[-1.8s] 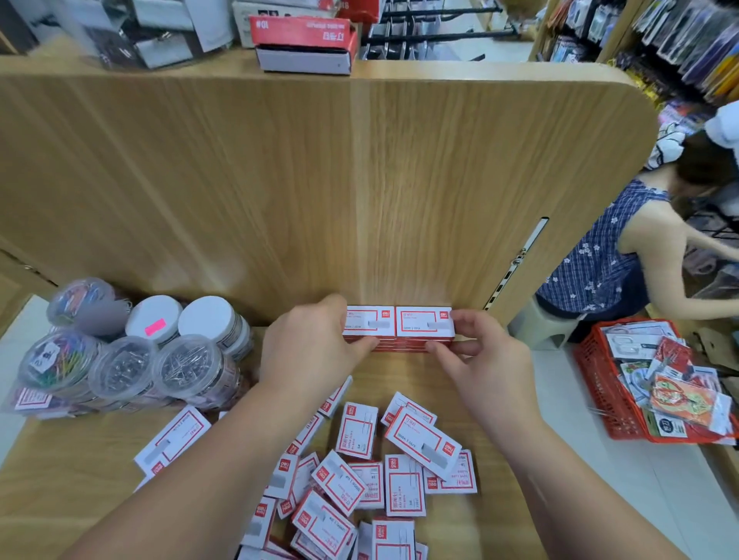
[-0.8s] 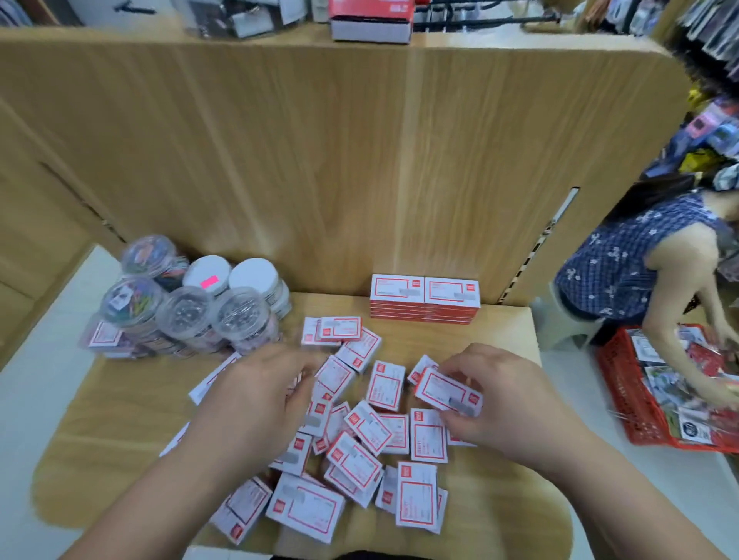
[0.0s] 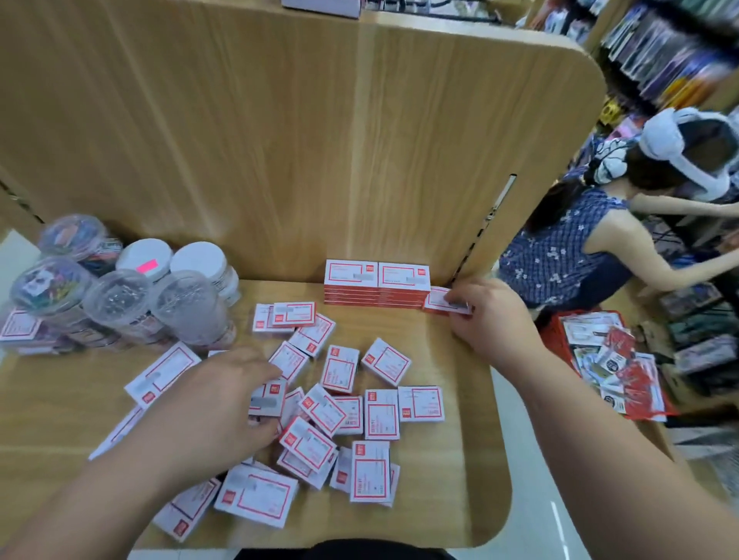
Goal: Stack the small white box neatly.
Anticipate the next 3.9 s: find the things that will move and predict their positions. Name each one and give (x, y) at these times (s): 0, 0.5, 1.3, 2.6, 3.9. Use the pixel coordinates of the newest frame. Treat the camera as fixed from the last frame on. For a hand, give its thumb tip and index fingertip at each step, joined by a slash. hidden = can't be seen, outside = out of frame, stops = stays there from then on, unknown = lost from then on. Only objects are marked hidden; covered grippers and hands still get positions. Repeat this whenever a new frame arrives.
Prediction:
long white and red staple box: (267, 398) (299, 368) (469, 290) (442, 289) hidden
long white and red staple box: hidden hidden hidden (232, 437) (456, 289)
left hand: (270, 428)/(275, 392) (322, 380)/(313, 346) (383, 328)/(367, 286) (209, 461)/(215, 412) (352, 314)/(337, 277)
right hand: (459, 319)/(450, 304) (455, 308)/(464, 302) (479, 288)/(500, 285) (272, 445)/(273, 403) (470, 304)/(469, 288)

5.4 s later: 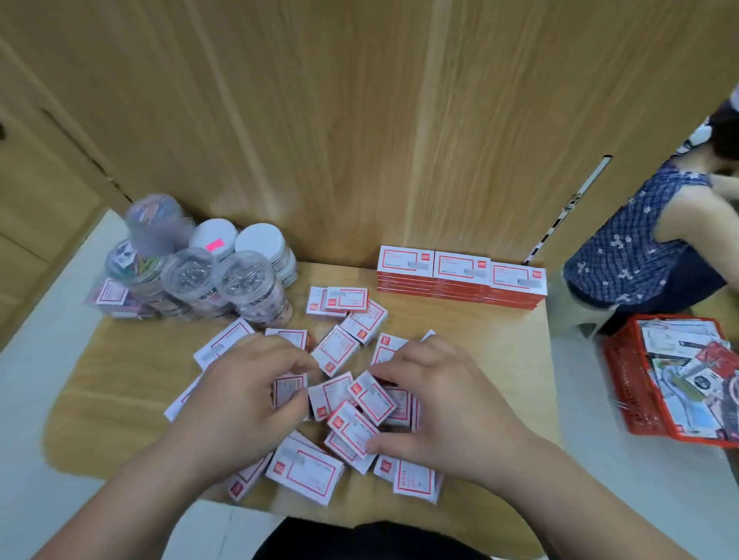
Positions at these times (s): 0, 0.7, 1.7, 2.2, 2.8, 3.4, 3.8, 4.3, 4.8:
small white and red staple box: (372, 397) (372, 396) (404, 351) (521, 281) (518, 272) stops
small white and red staple box: (353, 428) (351, 414) (335, 337) (401, 308) (451, 297) (518, 271) (522, 265) stops
left hand: (303, 391)/(318, 372) (358, 445)/(344, 396) (340, 362)/(334, 323) (395, 327)/(408, 294) (441, 317)/(445, 298) (470, 306)/(471, 277) (493, 309)/(490, 274) (463, 287)/(472, 273) (339, 321)/(352, 291)
right hand: (370, 450)/(370, 378) (381, 417)/(353, 375) (417, 363)/(409, 339) (533, 303)/(541, 286) (493, 303)/(502, 277) (530, 288)/(537, 275) (529, 284)/(533, 270) (527, 274)/(537, 262) (410, 336)/(412, 319)

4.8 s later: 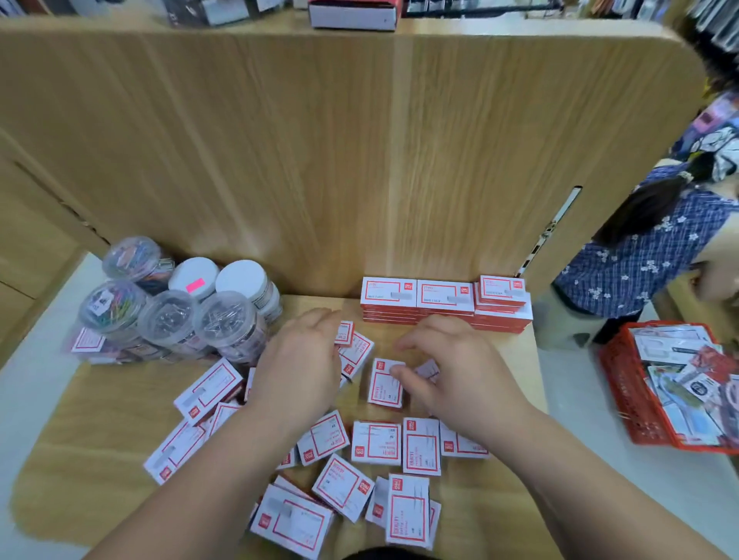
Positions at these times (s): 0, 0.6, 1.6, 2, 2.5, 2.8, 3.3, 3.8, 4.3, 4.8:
small white and red staple box: (341, 333) (400, 348) (454, 319) (503, 287) stops
small white and red staple box: (224, 419) (224, 419) (224, 419) (224, 419) (224, 419) (224, 419) (224, 419) (224, 419) (223, 431) (284, 396)
left hand: (324, 356)/(337, 324) (415, 364)/(401, 332) (447, 315)/(431, 309) (477, 305)/(478, 281) (483, 316)/(525, 279) (475, 318)/(529, 276) (315, 387)/(321, 369) (218, 474)/(198, 439) (213, 457)/(213, 426) (198, 406)/(193, 359)
right hand: (396, 370)/(397, 351) (425, 357)/(432, 343) (458, 338)/(463, 316) (520, 303)/(518, 289) (516, 303)/(529, 289) (512, 305)/(525, 287) (381, 385)/(382, 363) (289, 445)/(294, 412) (225, 447)/(239, 416) (278, 389)/(269, 359)

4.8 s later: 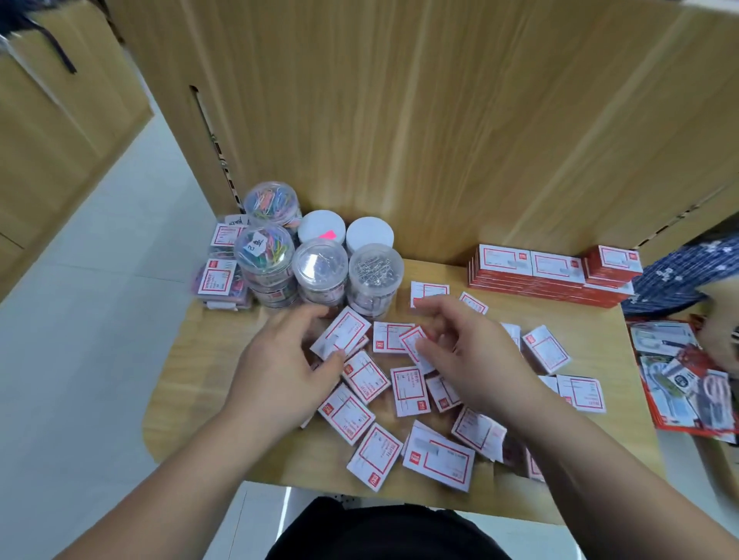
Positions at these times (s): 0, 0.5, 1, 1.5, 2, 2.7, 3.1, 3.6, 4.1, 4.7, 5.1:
small white and red staple box: (420, 349) (427, 351) (436, 354) (515, 327) (632, 265) (630, 255) stops
long white and red staple box: (341, 334) (342, 343) (353, 354) (445, 328) (505, 270) (500, 257) (506, 257) stops
long white and red staple box: (439, 456) (439, 456) (439, 456) (439, 456) (439, 456) (439, 456) (439, 456) (439, 456) (439, 456) (448, 436) (506, 382)
left hand: (340, 353)/(335, 309) (315, 362)/(355, 323) (338, 353)/(382, 327) (454, 353)/(445, 316) (501, 296)/(500, 264) (498, 281)/(491, 250) (495, 277)/(487, 262) (488, 320)/(467, 309) (374, 434)/(352, 388) (353, 460)/(343, 388) (311, 423)/(315, 374)
right hand: (418, 341)/(411, 313) (413, 370)/(414, 326) (427, 370)/(424, 334) (508, 345)/(515, 320) (631, 276)/(634, 266) (620, 273)/(629, 267) (538, 320)/(532, 279) (545, 354)/(539, 340) (444, 426)/(440, 393) (448, 464)/(448, 427) (493, 408)/(498, 370)

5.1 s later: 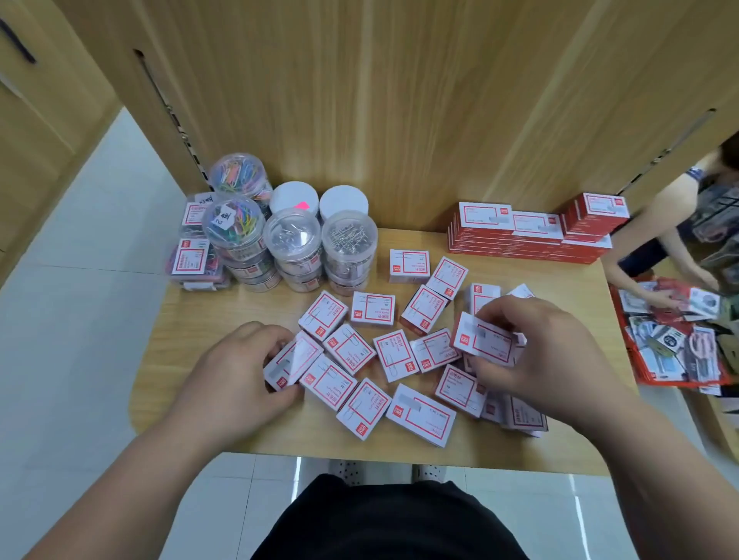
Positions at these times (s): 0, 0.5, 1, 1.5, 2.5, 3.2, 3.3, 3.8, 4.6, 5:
long white and red staple box: (486, 339) (479, 335) (461, 334) (454, 352) (539, 231) (525, 224) (529, 222) (542, 220) stops
long white and red staple box: (289, 363) (358, 338) (373, 340) (379, 338) (473, 224) (479, 217) (479, 217) (492, 213) stops
white and red paper clip box: (525, 412) (525, 412) (525, 412) (525, 412) (525, 412) (525, 412) (525, 412) (525, 412) (525, 412) (514, 395)
left hand: (296, 393)/(298, 346) (362, 366)/(369, 303) (354, 346)/(400, 309) (363, 327)/(399, 309) (469, 244)/(470, 216) (473, 236)/(479, 212) (473, 242)/(479, 216) (488, 230)/(483, 219) (480, 298)/(470, 283) (425, 367)/(418, 342)
right hand: (474, 365)/(477, 328) (476, 359)/(470, 320) (452, 351)/(436, 304) (467, 337)/(417, 320) (553, 258)/(570, 243) (556, 258)/(564, 248) (556, 243)/(566, 239) (578, 240)/(603, 215) (550, 399)/(524, 342) (526, 427)/(497, 372)

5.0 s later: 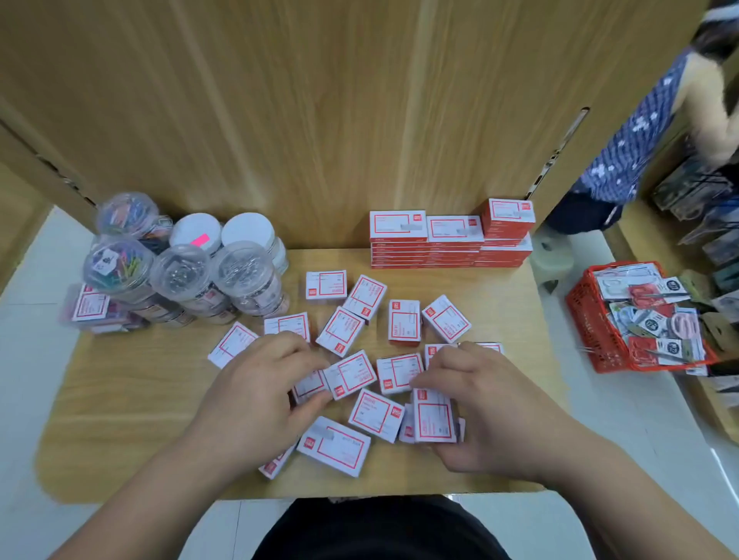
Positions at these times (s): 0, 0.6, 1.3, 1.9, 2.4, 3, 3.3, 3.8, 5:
white and red paper clip box: (434, 415) (419, 362) (414, 373) stops
long white and red staple box: (334, 446) (338, 447) (370, 325) (383, 288) (408, 262) (453, 222) (447, 223) (453, 215) (459, 218)
long white and red staple box: hidden hidden hidden hidden (386, 267) (369, 222) (377, 211) (393, 213) (402, 215)
left hand: (331, 396)/(329, 369) (328, 467)/(317, 439) (389, 352)/(358, 335) (380, 291)/(374, 274) (392, 269)/(389, 243) (359, 249)/(349, 212) (370, 236)/(356, 194) (376, 236)/(361, 207) (384, 309)/(375, 288)
right hand: (437, 450)/(411, 393) (395, 397)/(411, 333) (387, 338)/(389, 298) (378, 315)/(389, 274) (412, 293)/(406, 259) (472, 233)/(467, 232) (474, 235)/(466, 231) (472, 222)/(487, 221) (439, 342)/(456, 339)

